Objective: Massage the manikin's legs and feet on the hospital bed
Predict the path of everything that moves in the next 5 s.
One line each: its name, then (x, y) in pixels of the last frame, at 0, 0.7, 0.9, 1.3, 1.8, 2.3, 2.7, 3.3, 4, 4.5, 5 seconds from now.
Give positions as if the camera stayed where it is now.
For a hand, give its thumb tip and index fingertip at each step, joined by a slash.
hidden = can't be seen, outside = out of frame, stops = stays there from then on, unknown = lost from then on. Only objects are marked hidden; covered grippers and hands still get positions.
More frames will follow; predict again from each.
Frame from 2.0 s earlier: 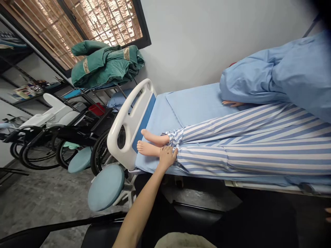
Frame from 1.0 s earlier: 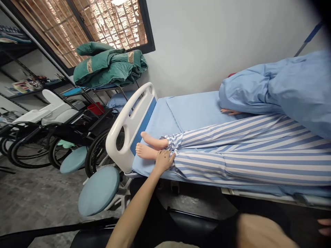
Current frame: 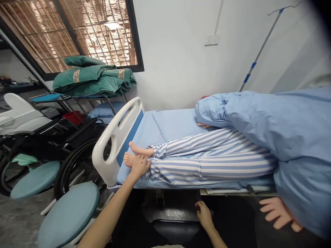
left hand: (150, 161)/(149, 159) (184, 200)/(185, 194) (182, 201)/(184, 198) (172, 198)/(174, 195) (160, 195)/(162, 195) (163, 198)/(165, 198) (160, 151)/(161, 151) (153, 153)/(149, 149) (151, 152)/(151, 149) (151, 150)/(152, 146) (153, 139)/(154, 142)
right hand: (201, 212)/(196, 208) (191, 197)/(195, 181) (189, 200)/(193, 182) (177, 206)/(179, 191) (177, 211)/(174, 204) (180, 206)/(179, 197) (185, 210)/(183, 214) (186, 211)/(187, 214) (148, 148)/(150, 152) (152, 141)/(153, 147) (156, 138)/(154, 144)

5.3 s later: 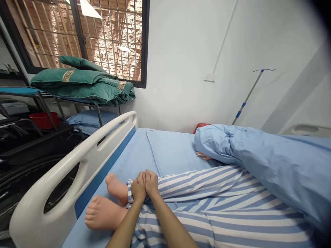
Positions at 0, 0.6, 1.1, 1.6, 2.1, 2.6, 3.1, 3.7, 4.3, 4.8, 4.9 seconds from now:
left hand: (144, 176)/(143, 177) (146, 176)/(145, 174) (149, 156)/(152, 159) (152, 170)/(151, 172) (153, 170)/(152, 173) (158, 162)/(159, 167) (164, 163)/(166, 167) (165, 167)/(165, 171) (169, 167)/(169, 172) (177, 163)/(178, 169) (175, 166)/(176, 172)
right hand: (147, 171)/(144, 180) (150, 166)/(149, 174) (156, 165)/(153, 173) (156, 166)/(153, 173) (162, 159)/(162, 166) (166, 163)/(164, 171) (171, 160)/(166, 167) (168, 161)/(166, 167) (174, 164)/(171, 170) (180, 161)/(176, 167) (182, 161)/(177, 168)

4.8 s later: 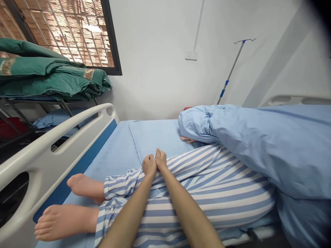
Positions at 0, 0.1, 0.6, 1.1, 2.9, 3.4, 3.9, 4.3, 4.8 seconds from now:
right hand: (158, 150)/(155, 156) (159, 149)/(156, 156) (158, 143)/(159, 152) (159, 155)/(160, 159) (169, 151)/(169, 155) (177, 143)/(173, 149) (177, 145)/(175, 149) (182, 145)/(179, 149) (182, 145)/(179, 150)

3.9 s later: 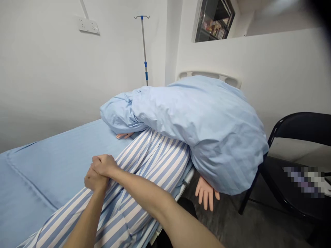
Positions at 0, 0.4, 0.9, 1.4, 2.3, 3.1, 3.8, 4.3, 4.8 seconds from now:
left hand: (105, 166)/(100, 168) (99, 163)/(101, 164) (94, 158)/(101, 163) unknown
right hand: (92, 160)/(94, 166) (101, 156)/(102, 161) (103, 154)/(103, 162) (108, 147)/(107, 156) (113, 145)/(114, 152) (118, 138)/(116, 147) (119, 135)/(120, 142) (124, 133)/(122, 141) (124, 134)/(123, 142)

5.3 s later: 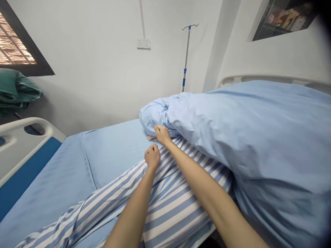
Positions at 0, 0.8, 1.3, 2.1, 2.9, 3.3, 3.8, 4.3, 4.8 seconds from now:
left hand: (155, 145)/(158, 150) (67, 167)/(65, 181) (53, 215)/(59, 221) (31, 224)/(39, 229) (40, 220)/(53, 222) (44, 220)/(57, 218) (43, 220)/(57, 217) (36, 200)/(57, 195) (69, 201)/(78, 202)
right hand: (157, 127)/(153, 134) (158, 138)/(156, 142) unknown

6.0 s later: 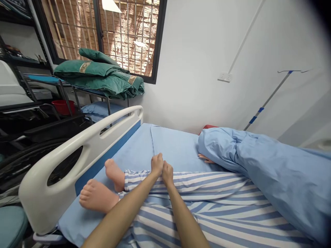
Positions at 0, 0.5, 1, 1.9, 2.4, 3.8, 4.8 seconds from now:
left hand: (160, 155)/(164, 163) (162, 163)/(163, 169) (163, 164)/(164, 171) (169, 156)/(172, 163) (169, 162)/(170, 167) (179, 163)/(179, 169) (181, 166)/(181, 171)
right hand: (166, 162)/(161, 169) (166, 161)/(164, 170) (171, 155)/(169, 165) (173, 160)/(169, 168) (173, 158)/(171, 167) (183, 162)/(178, 168) (189, 165)/(184, 169)

